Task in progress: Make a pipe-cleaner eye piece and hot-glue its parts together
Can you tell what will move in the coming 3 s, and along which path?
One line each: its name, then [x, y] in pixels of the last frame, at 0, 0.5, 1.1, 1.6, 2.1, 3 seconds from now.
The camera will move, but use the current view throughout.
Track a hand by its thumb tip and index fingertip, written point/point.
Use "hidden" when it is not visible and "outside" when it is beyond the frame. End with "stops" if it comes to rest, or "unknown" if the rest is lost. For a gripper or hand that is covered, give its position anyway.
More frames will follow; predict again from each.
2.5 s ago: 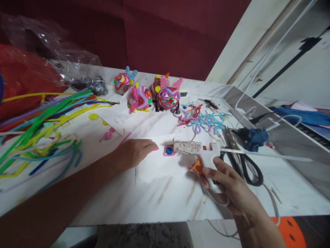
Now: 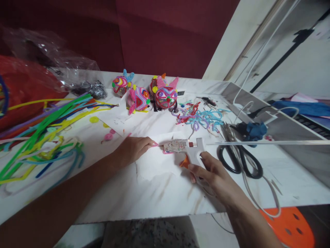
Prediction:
right hand: [187, 163]/[197, 168] [185, 163]/[195, 168] [185, 163]/[194, 167] [185, 164]/[192, 166] [186, 165]/[194, 167] [186, 164]/[191, 164]

